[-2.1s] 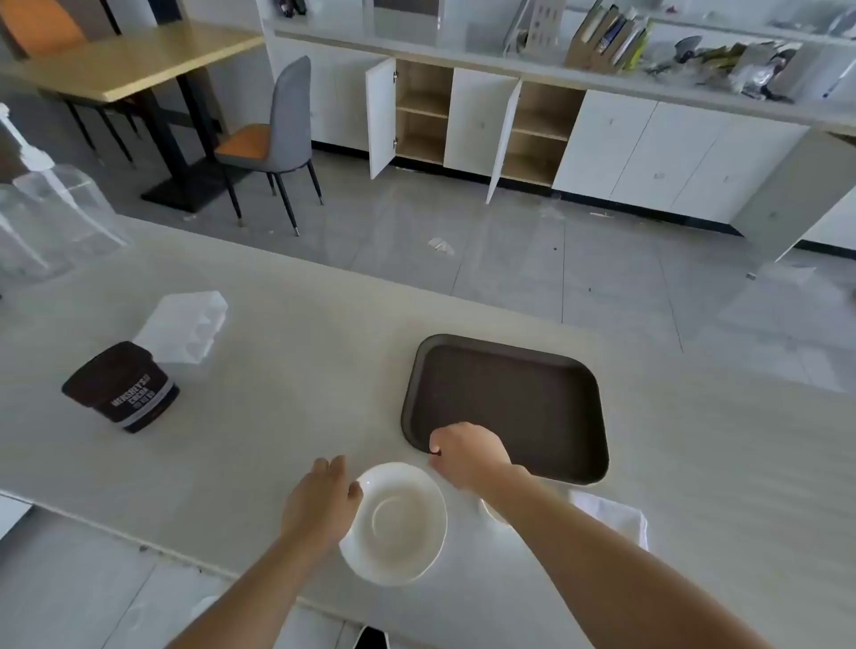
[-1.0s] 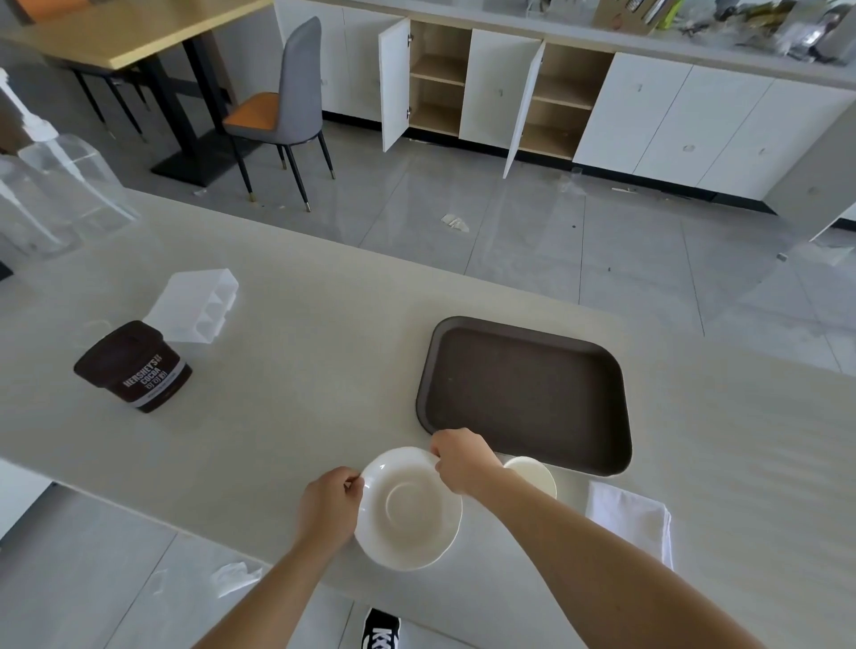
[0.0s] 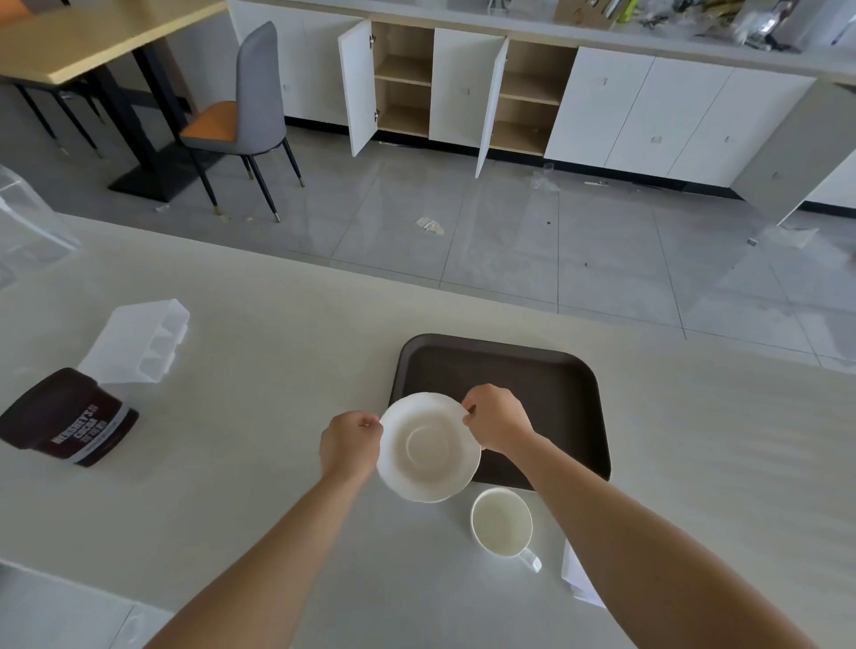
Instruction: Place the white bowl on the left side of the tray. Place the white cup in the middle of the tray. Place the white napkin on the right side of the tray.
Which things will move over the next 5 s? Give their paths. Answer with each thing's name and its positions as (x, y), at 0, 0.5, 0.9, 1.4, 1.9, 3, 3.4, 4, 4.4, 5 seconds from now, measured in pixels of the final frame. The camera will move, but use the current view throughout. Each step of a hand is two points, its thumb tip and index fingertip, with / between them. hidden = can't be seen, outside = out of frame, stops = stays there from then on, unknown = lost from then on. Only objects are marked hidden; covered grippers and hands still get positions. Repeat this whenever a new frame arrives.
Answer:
shallow white bowl: (428, 447) (436, 426) (441, 418) stops
white cup with handle: (502, 523) (502, 523) (502, 523) (502, 523) (502, 523) (511, 508) (524, 435) (515, 419) stops
folded white napkin: (579, 573) (579, 573) (579, 573) (579, 573) (579, 573) (579, 573) (579, 573) (579, 573) (579, 573) (603, 551)
left hand: (368, 438)/(365, 440) (382, 417)/(377, 408) (399, 402)/(400, 386) (398, 412)/(388, 405) (380, 436)/(384, 424) (373, 469)/(364, 435) stops
right hand: (479, 420)/(466, 420) (486, 411)/(472, 412) (491, 407)/(476, 408) (488, 405)/(478, 407) (490, 411)/(487, 398) (548, 534)/(542, 520) (555, 455)/(549, 453) (546, 433)/(538, 428) (586, 462)/(586, 447) (610, 558)/(650, 563)

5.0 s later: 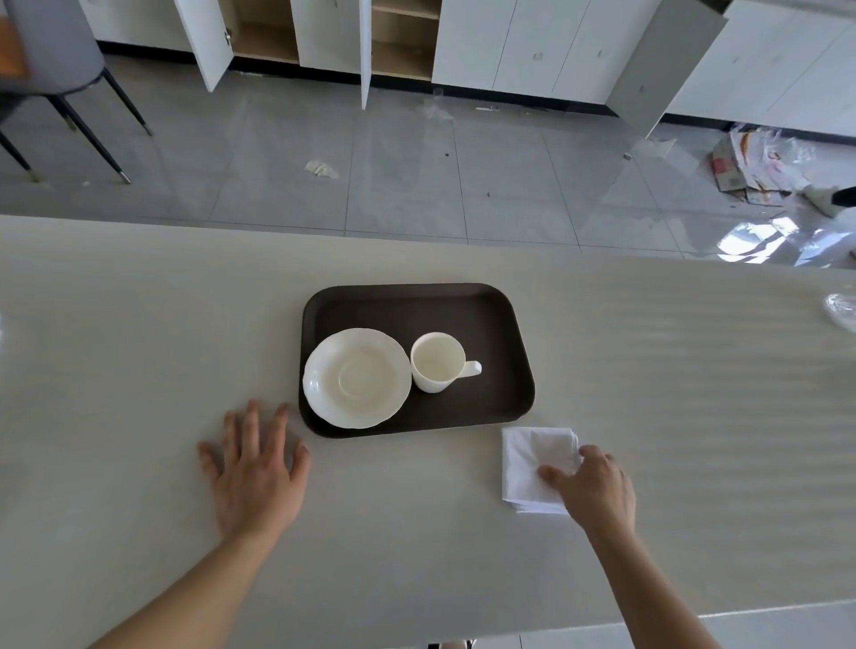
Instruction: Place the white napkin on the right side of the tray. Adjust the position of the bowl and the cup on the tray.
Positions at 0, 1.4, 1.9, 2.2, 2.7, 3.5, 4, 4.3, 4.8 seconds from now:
shallow white bowl: (357, 379) (357, 379) (357, 379) (357, 379) (357, 379) (358, 379) (356, 355) (356, 339) (354, 325)
folded white napkin: (538, 468) (507, 364) (513, 368) (500, 381) stops
right hand: (544, 468)/(577, 463) (522, 367)/(528, 368) (524, 384)/(553, 383) (540, 371)/(544, 358) (416, 301)/(413, 293) (373, 330)/(373, 333) (382, 315)/(378, 318) (387, 303)/(384, 307) (390, 296)/(386, 298)

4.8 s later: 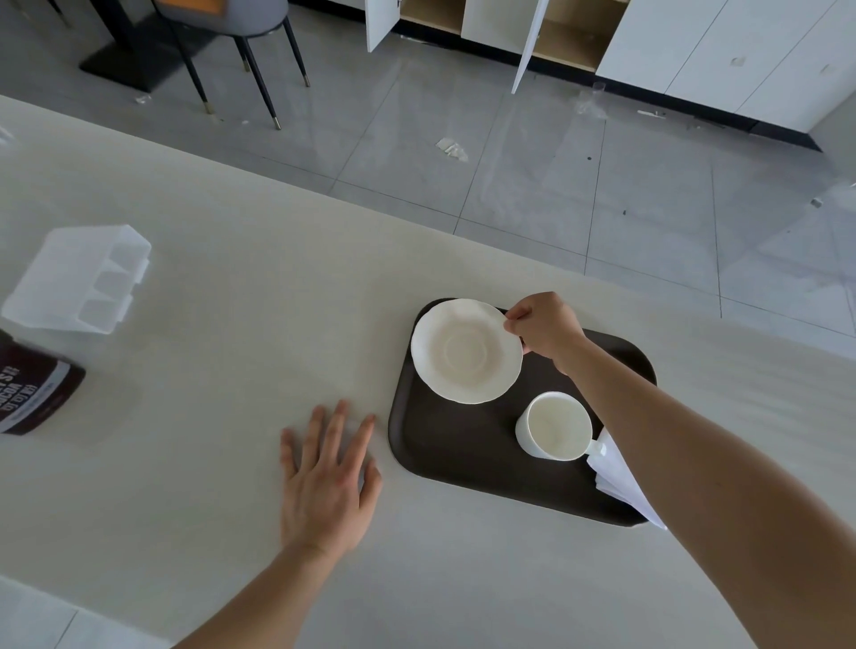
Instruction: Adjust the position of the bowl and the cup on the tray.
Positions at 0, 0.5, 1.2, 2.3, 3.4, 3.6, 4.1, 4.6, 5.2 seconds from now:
white cup with handle: (555, 427) (555, 427) (555, 427) (554, 426) (562, 377) (561, 370) (558, 365) stops
right hand: (512, 325)/(507, 326) (518, 335)/(512, 330) (516, 343)/(514, 340) (596, 460)/(592, 452) (588, 404)/(589, 417) (579, 396)/(581, 416) (561, 389)/(562, 412) (556, 387)/(554, 413) (553, 386)/(551, 410)

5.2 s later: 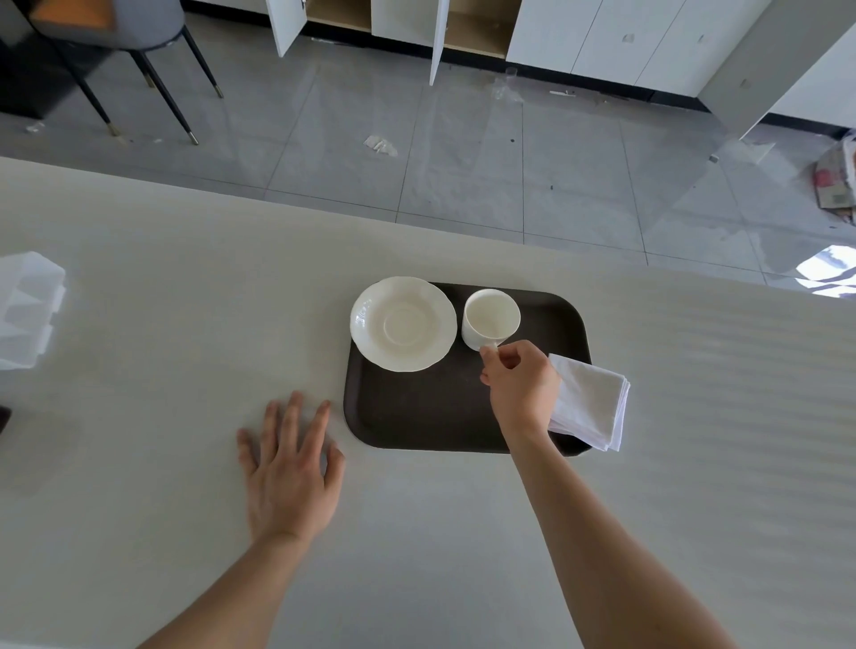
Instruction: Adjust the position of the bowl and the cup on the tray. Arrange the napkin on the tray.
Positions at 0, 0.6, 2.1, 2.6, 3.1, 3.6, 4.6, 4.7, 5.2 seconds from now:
folded white napkin: (587, 403) (587, 403) (599, 409) (564, 397) (568, 395) (576, 391) (570, 370) (568, 370) (560, 362)
left hand: (325, 449)/(319, 410) (325, 448)/(319, 409) (326, 450)/(321, 411) (364, 445)/(362, 419) (523, 438)/(508, 421) (515, 429)/(517, 410) (525, 389)/(522, 379) stops
right hand: (489, 343)/(491, 364) (488, 344)/(491, 362) (607, 413)/(615, 430) (570, 392)/(582, 410) (557, 426)/(558, 415) (569, 426)/(576, 415) (584, 412)/(588, 401) (576, 414)/(585, 402) (580, 398)/(585, 391)

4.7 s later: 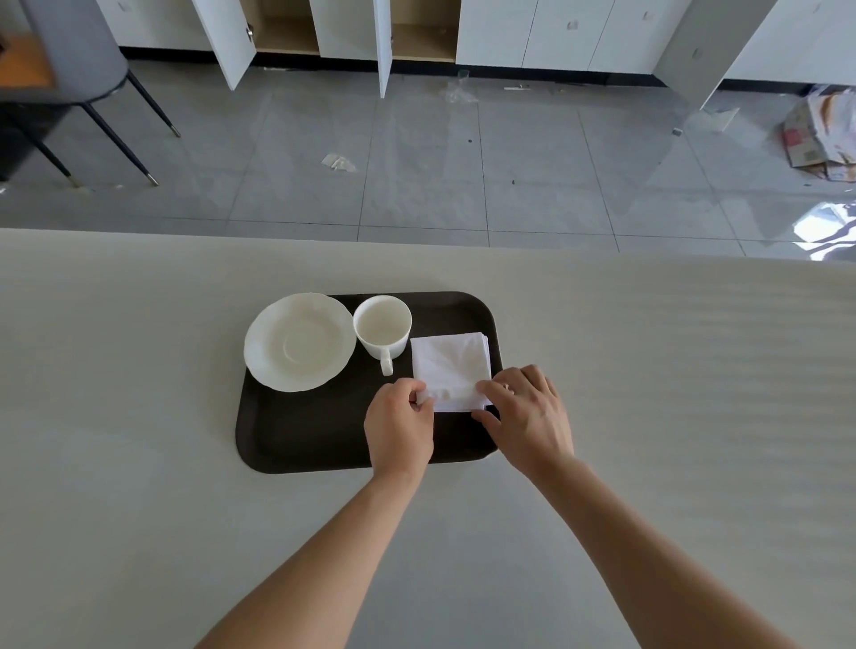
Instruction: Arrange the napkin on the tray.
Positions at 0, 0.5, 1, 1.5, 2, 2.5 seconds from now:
folded white napkin: (452, 371) (449, 363) (449, 354) (446, 339) stops
left hand: (427, 397)/(424, 386) (423, 393)/(426, 380) (432, 398)/(426, 367) (442, 393)/(427, 354) (445, 395)/(430, 360) (449, 420)/(424, 372)
right hand: (485, 414)/(491, 400) (488, 396)/(491, 388) (485, 384)/(492, 383) (481, 369)/(486, 366) (478, 373)/(483, 368) (479, 386)/(480, 370)

